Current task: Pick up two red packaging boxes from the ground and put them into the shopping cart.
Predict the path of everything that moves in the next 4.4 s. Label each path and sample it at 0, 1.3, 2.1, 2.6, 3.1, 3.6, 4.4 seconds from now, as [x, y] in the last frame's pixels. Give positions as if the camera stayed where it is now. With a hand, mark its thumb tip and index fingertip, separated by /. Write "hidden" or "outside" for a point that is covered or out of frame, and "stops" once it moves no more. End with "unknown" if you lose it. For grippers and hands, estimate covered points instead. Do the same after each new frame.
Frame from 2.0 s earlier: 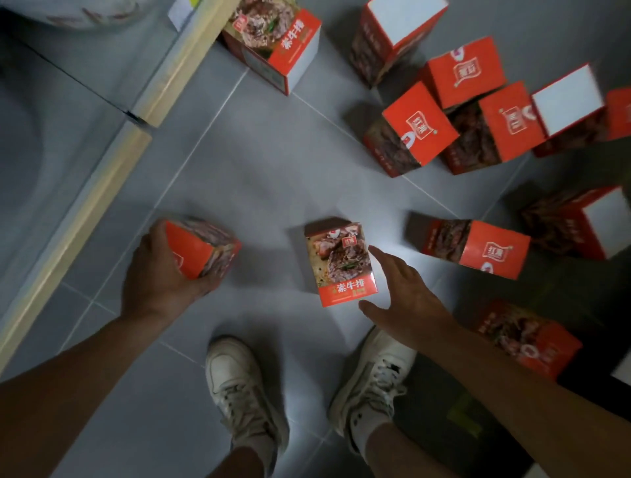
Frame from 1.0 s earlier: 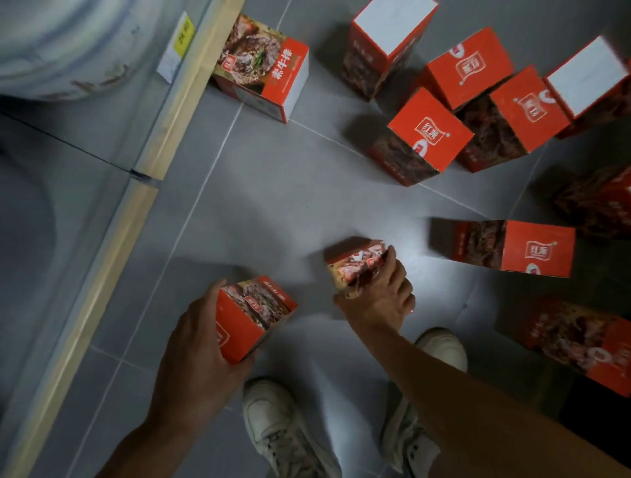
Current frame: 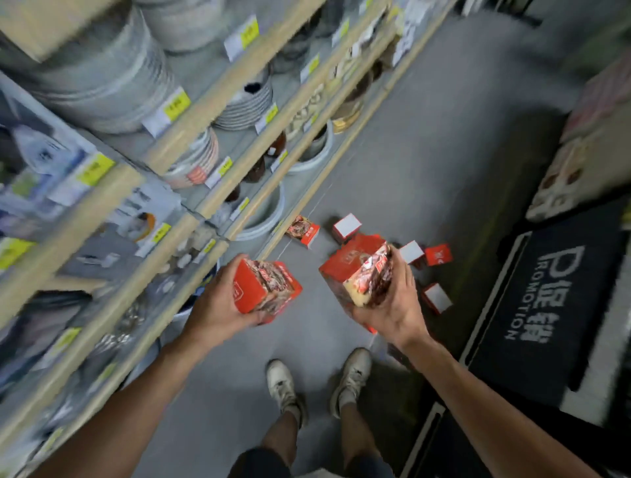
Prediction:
red packaging box: [265, 289] outside hidden hidden hidden hidden hidden
red packaging box: [359, 275] [127, 359] hidden hidden hidden hidden hidden
left hand: [271, 318]/[245, 257] outside unknown
right hand: [344, 305]/[390, 246] [182, 465]/[139, 203] unknown

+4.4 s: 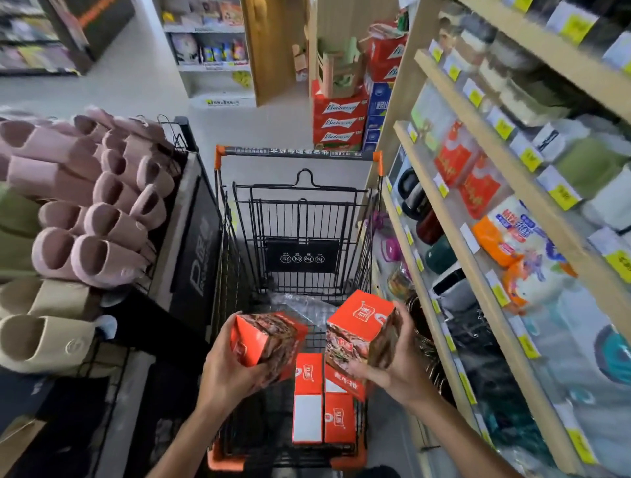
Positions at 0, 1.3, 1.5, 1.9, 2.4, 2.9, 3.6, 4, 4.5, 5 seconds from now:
red packaging box: [267, 343] [268, 314] [269, 315] [270, 314] [279, 317] [305, 327] [314, 335] [314, 335] [314, 335] hidden
red packaging box: [360, 337] [325, 327] [327, 336] [332, 343] [337, 339] [336, 334] [338, 336] [338, 336] [338, 336] hidden
left hand: [271, 370]/[241, 314] [278, 330]/[252, 297] [279, 331]/[254, 298] [280, 330]/[256, 297] [288, 329]/[262, 298] [315, 333]/[289, 313] [309, 326]/[300, 310] [300, 279]/[299, 258] [405, 299]/[412, 254] outside
right hand: [347, 367]/[394, 300] [324, 346]/[330, 299] [338, 350]/[330, 306] [350, 343]/[331, 313] [344, 338]/[331, 306] [331, 324]/[330, 300] [328, 311]/[328, 292] [336, 289]/[343, 266] [454, 317]/[466, 285] outside

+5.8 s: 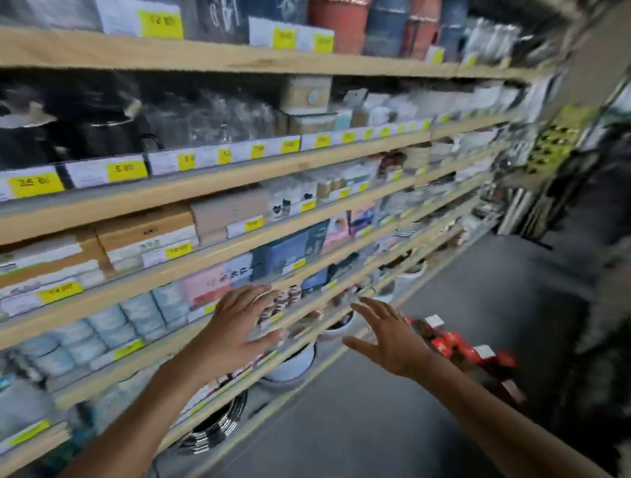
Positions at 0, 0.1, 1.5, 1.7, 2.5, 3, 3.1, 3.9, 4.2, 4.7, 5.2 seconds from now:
red packaging box: hidden hidden [512, 440] [512, 440] [512, 440] [512, 440] [512, 440] [511, 435] [507, 445] [504, 425] [503, 416]
left hand: [282, 330]/[281, 290] [325, 325]/[319, 284] [532, 265]/[537, 255] [534, 266]/[543, 258] [593, 293]/[594, 290] [556, 312]/[561, 310] [543, 320]/[548, 319] [485, 381]/[489, 379] [474, 382]/[476, 378] [484, 401]/[487, 380] [481, 388]/[487, 377]
right hand: [344, 337]/[350, 306] [380, 329]/[382, 299] [590, 305]/[620, 295] [593, 307]/[627, 301] [627, 323]/outside [587, 343]/[614, 347] [574, 353]/[601, 359] [500, 420]/[532, 435] [499, 428]/[524, 446] [497, 416]/[521, 426] [498, 408]/[520, 416]

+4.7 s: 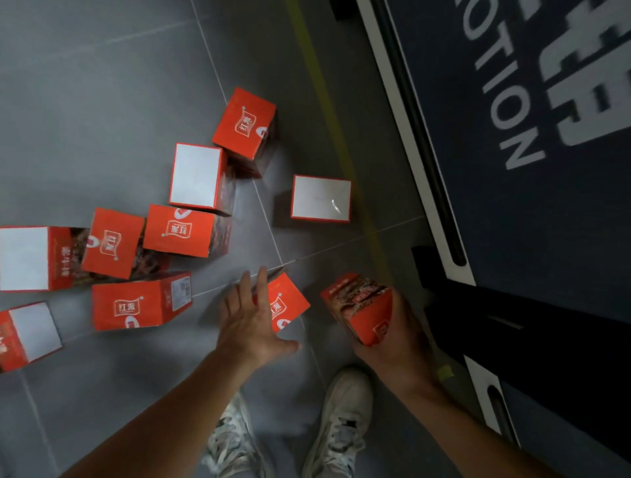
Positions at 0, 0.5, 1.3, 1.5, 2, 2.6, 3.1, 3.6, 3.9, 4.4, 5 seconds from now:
red packaging box: [283, 302] [269, 306] hidden hidden hidden hidden hidden hidden hidden hidden hidden
left hand: [303, 345]/[259, 263] [274, 344]/[253, 280] unknown
right hand: [349, 346]/[387, 289] [342, 361]/[377, 296] unknown

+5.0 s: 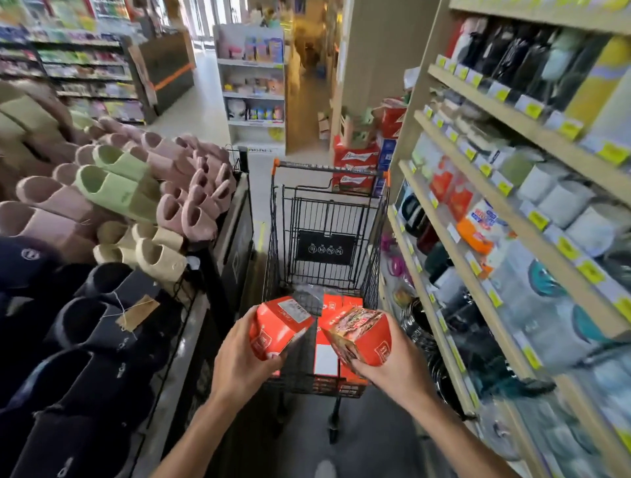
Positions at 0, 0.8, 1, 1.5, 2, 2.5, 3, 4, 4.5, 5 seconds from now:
red packaging box: [358, 336] [350, 263] [345, 261] [347, 253] [351, 277] [352, 286] [351, 277] [354, 269] [354, 276] [354, 276]
red packaging box: [279, 327] [301, 250] [298, 246] [306, 252] [308, 260] [308, 264] [318, 262] [337, 283] stops
left hand: [288, 358]/[259, 307] [307, 270]/[289, 240] [303, 265]/[288, 238] [308, 268]/[299, 245] [308, 280]/[302, 254] [308, 283]/[303, 259] [322, 275]/[315, 258] [330, 287]/[330, 274] [320, 214]/[324, 200] [320, 203]/[324, 190]
right hand: [351, 365]/[380, 312] [341, 281]/[366, 256] [336, 275]/[364, 255] [340, 262]/[364, 248] [339, 276]/[362, 276] [340, 288]/[366, 286] [338, 281]/[366, 273] [347, 273]/[359, 264] [342, 222]/[346, 208] [342, 212]/[352, 196]

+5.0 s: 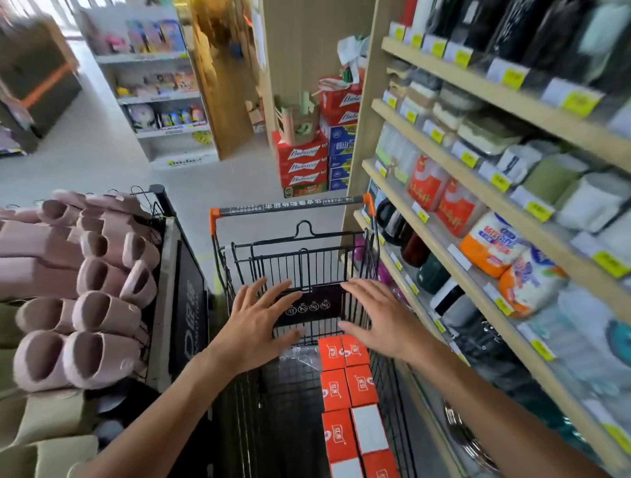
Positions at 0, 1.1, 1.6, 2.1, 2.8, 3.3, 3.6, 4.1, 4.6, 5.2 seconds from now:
left hand: [304, 328]/[300, 287] outside unknown

